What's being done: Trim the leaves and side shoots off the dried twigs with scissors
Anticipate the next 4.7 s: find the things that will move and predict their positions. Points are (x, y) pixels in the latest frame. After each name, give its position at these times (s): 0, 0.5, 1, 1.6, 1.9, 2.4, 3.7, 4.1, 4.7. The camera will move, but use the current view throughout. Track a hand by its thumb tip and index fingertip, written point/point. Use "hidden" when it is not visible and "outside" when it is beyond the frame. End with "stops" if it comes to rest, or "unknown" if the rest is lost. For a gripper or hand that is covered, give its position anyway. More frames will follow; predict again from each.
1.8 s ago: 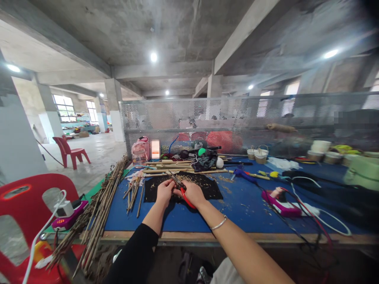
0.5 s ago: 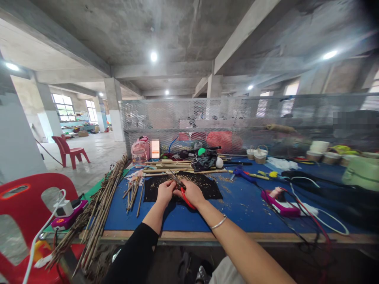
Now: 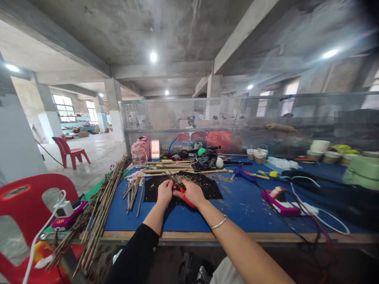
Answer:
scissors with red and yellow handles: (182, 191) (182, 191) (182, 191) (182, 191) (182, 191) (187, 186) (198, 180) (196, 181) (191, 183)
dried twig: (140, 200) (140, 200) (140, 200) (140, 200) (140, 200) (140, 200) hidden (151, 181) (171, 191)
left hand: (175, 181)/(176, 183) (175, 181)/(176, 185) (175, 179)/(174, 181) (173, 181)/(175, 181) (173, 180)/(174, 181) (172, 181)/(170, 178) (158, 182)/(157, 183) (149, 189)/(150, 187) (172, 173)/(174, 173)
right hand: (174, 192)/(180, 187) (175, 192)/(180, 189) (175, 193)/(180, 186) (176, 191)/(181, 189) (175, 191)/(181, 190) (180, 184)/(185, 178) (193, 175)/(198, 175) (191, 177)/(196, 175) (185, 182)/(188, 177)

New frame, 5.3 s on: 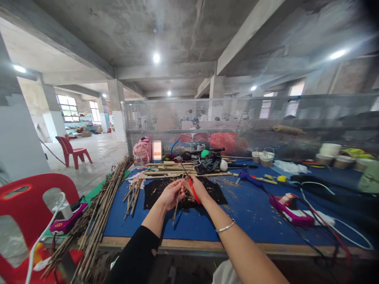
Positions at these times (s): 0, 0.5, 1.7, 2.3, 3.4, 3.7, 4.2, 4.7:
scissors with red and yellow handles: (191, 183) (203, 184) (224, 195) (224, 195) (219, 193) (218, 195) (204, 181) (198, 182)
dried twig: (178, 201) (169, 181) (173, 185) (176, 183) (172, 183) (174, 179) stops
left hand: (183, 183)/(184, 181) (167, 175)/(168, 176) (165, 175)/(168, 181) (172, 177)/(175, 183) (174, 180)/(174, 179) (175, 183)/(172, 180) (171, 179)/(169, 184) (174, 173)/(170, 172)
right hand: (182, 182)/(184, 178) (198, 184)/(204, 182) (178, 188)/(179, 192) (183, 188)/(185, 190) (221, 197)/(222, 192) (218, 198)/(219, 189) (202, 183)/(200, 173) (194, 180)/(196, 174)

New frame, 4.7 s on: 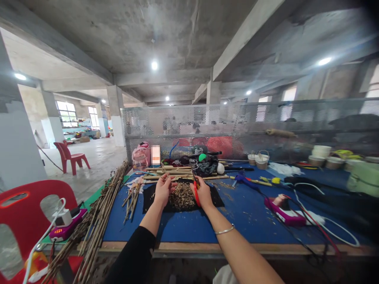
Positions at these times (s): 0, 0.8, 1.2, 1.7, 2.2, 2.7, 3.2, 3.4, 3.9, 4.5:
scissors with red and yellow handles: (195, 185) (186, 193) (185, 193) (186, 194) (184, 194) stops
dried twig: (171, 181) (174, 191) stops
left hand: (172, 176)/(169, 175) (182, 191)/(181, 189) (183, 193)/(184, 191) (181, 191)/(181, 190) (181, 191)/(178, 190) (181, 191)/(179, 189) (179, 189)/(179, 188) (180, 190)/(180, 191) (179, 189)/(180, 188) (179, 189)/(178, 187)
right hand: (192, 184)/(194, 178) (180, 194)/(183, 182) (180, 193)/(182, 183) (180, 191)/(181, 188) (179, 195)/(183, 184) (178, 193)/(181, 187) (178, 195)/(182, 186) (177, 197)/(182, 184) (178, 195)/(179, 188) (177, 195)/(180, 188)

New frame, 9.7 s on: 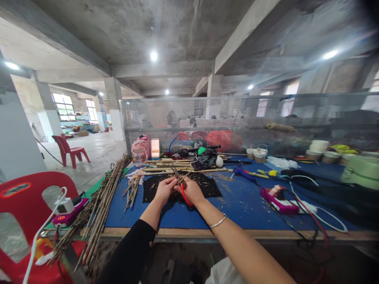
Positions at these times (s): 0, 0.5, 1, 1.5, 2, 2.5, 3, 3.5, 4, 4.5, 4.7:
left hand: (178, 180)/(179, 178) (179, 181)/(180, 181) (178, 180)/(178, 179) (179, 181)/(178, 179) (177, 180)/(177, 177) (177, 181)/(176, 180) (175, 178)/(174, 177) (176, 179)/(174, 179) (175, 178)/(176, 180) (171, 175)/(171, 178) (166, 174)/(169, 176)

